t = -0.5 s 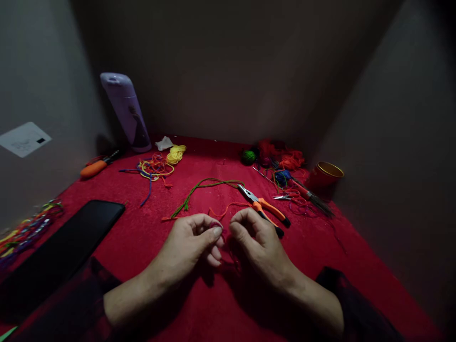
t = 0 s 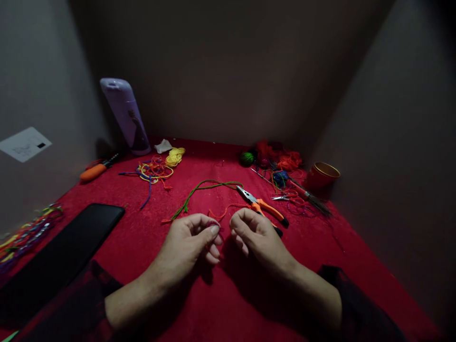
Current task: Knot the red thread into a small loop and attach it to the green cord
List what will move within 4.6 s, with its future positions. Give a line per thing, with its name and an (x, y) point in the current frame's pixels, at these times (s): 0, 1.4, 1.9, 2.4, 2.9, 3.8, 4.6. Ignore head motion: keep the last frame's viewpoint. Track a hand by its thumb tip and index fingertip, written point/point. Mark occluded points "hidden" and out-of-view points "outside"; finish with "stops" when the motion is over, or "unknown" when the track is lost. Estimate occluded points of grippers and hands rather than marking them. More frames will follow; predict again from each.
dark red thread with small loop: (222, 229) (222, 231) (227, 238) (220, 239) (226, 243) stops
left hand: (224, 227)/(221, 233) (226, 232)/(221, 233) (228, 233)/(225, 235) (223, 237)/(221, 235) (227, 240)/(225, 236) (227, 232)/(220, 253) (223, 232)/(208, 250)
right hand: (230, 218)/(234, 232) (223, 234)/(229, 235) (237, 234)/(238, 233) (230, 235)/(239, 246) (250, 223)/(257, 238) (240, 213)/(242, 228) (255, 220)/(265, 226)

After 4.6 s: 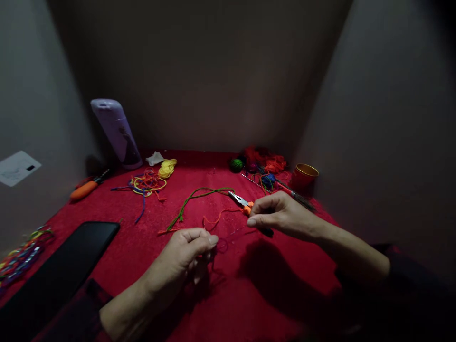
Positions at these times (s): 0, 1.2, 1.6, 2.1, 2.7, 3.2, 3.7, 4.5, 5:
dark red thread with small loop: (222, 244) (212, 238) (214, 237) (215, 239) (215, 236) (212, 238) (212, 237) (214, 238) (215, 234)
left hand: (218, 236)/(205, 255) (209, 229)/(203, 248) (212, 226)/(213, 245) (213, 229)/(214, 247) (215, 226)/(214, 241) (214, 232)/(212, 238) (211, 229)/(212, 239) (214, 237)/(219, 243) (213, 231)/(217, 234)
right hand: (245, 222)/(255, 227) (242, 190)/(237, 192) (218, 229)/(226, 237) (215, 232)/(219, 236) (218, 238)/(213, 245) (217, 242)/(214, 250) (225, 239)/(216, 230) (220, 245)/(217, 237) (226, 250)/(221, 242)

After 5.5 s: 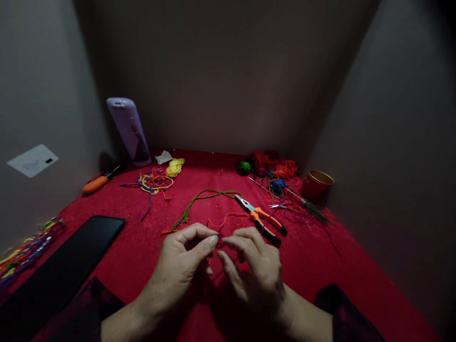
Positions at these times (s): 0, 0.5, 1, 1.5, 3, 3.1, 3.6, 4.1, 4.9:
dark red thread with small loop: (219, 239) (220, 242) (219, 247) (224, 254) (209, 231) (209, 231) (211, 231) (213, 236) (213, 239)
left hand: (219, 236)/(220, 243) (217, 240)/(222, 248) (219, 241)/(222, 248) (221, 249)/(224, 254) (208, 230)/(210, 230) (208, 230)/(210, 229) (211, 232)/(213, 228) (212, 235)/(216, 234) (213, 234)/(212, 236)
right hand: (227, 253)/(224, 242) (230, 254)/(230, 260) (267, 231)/(267, 233) (272, 194)/(279, 200) (215, 239)/(207, 237) (215, 238)/(208, 237) (216, 236)/(211, 236) (221, 238)/(219, 245) (236, 239)/(240, 242)

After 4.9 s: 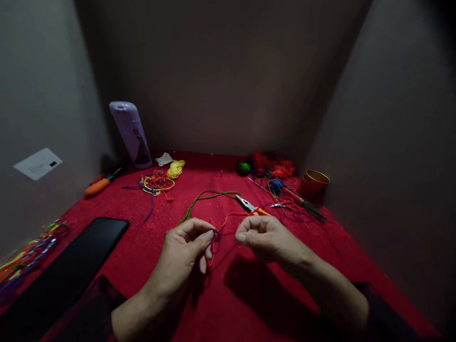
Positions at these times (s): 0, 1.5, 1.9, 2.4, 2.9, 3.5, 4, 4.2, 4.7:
dark red thread with small loop: (217, 237) (227, 258) (233, 261) (228, 250) (225, 249) (224, 248) (223, 250) (221, 248) (214, 241)
left hand: (217, 231)/(216, 233) (228, 249)/(225, 251) (234, 254)/(228, 257) (231, 244)/(226, 250) (227, 242)/(225, 247) (228, 244)/(227, 243) (226, 241)/(221, 249) (224, 240)/(219, 244) (218, 233)/(215, 235)
right hand: (239, 235)/(242, 238) (327, 155)/(329, 167) (279, 172)/(284, 183) (225, 258)/(223, 254) (224, 243)/(231, 251) (223, 239)/(229, 253) (220, 245)/(223, 259) (219, 247)/(221, 261) (224, 255)/(212, 252)

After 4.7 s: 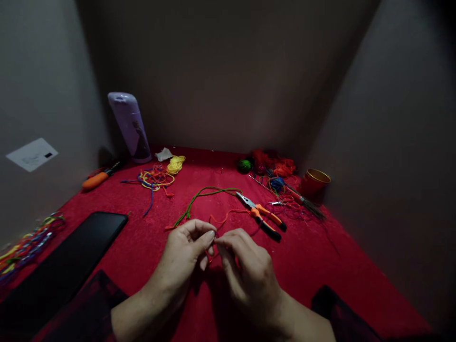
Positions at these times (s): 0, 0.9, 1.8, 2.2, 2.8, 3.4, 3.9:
dark red thread with small loop: (215, 237) (220, 240) (220, 243) (223, 246) (231, 256) (225, 253) (229, 263)
left hand: (219, 230)/(216, 232) (222, 236)/(223, 234) (223, 237)/(222, 235) (220, 242)/(224, 242) (230, 250)/(232, 255) (226, 245)/(226, 249) (232, 257)/(229, 259)
right hand: (226, 252)/(213, 249) (224, 240)/(223, 246) (224, 242)/(227, 250) (225, 244)/(231, 247) (234, 259)/(244, 262) (236, 258)/(246, 268) (311, 180)/(310, 185)

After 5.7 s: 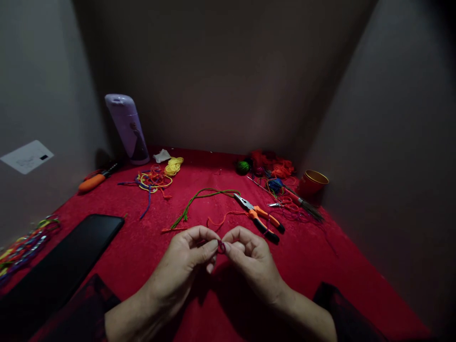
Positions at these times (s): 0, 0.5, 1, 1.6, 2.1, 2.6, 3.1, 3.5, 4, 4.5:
dark red thread with small loop: (222, 247) (219, 244) (220, 246) (220, 246) (221, 250) (222, 248) (222, 249) (227, 260) (233, 268) (231, 264)
left hand: (223, 242)/(218, 243) (223, 241)/(216, 241) (222, 241)/(220, 248) (223, 241)/(221, 251) (225, 248)/(222, 253) (224, 245)/(224, 248) (219, 244)/(223, 248) (225, 254)/(228, 257) (232, 267)/(237, 248) (231, 263)/(230, 262)
right hand: (222, 242)/(225, 250) (222, 250)/(220, 260) (226, 251)/(221, 256) (226, 245)/(225, 248) (228, 257)/(224, 265) (227, 250)/(232, 243) (273, 300)/(264, 306) (323, 169)/(311, 185) (263, 145)/(258, 147) (228, 191)/(231, 195)

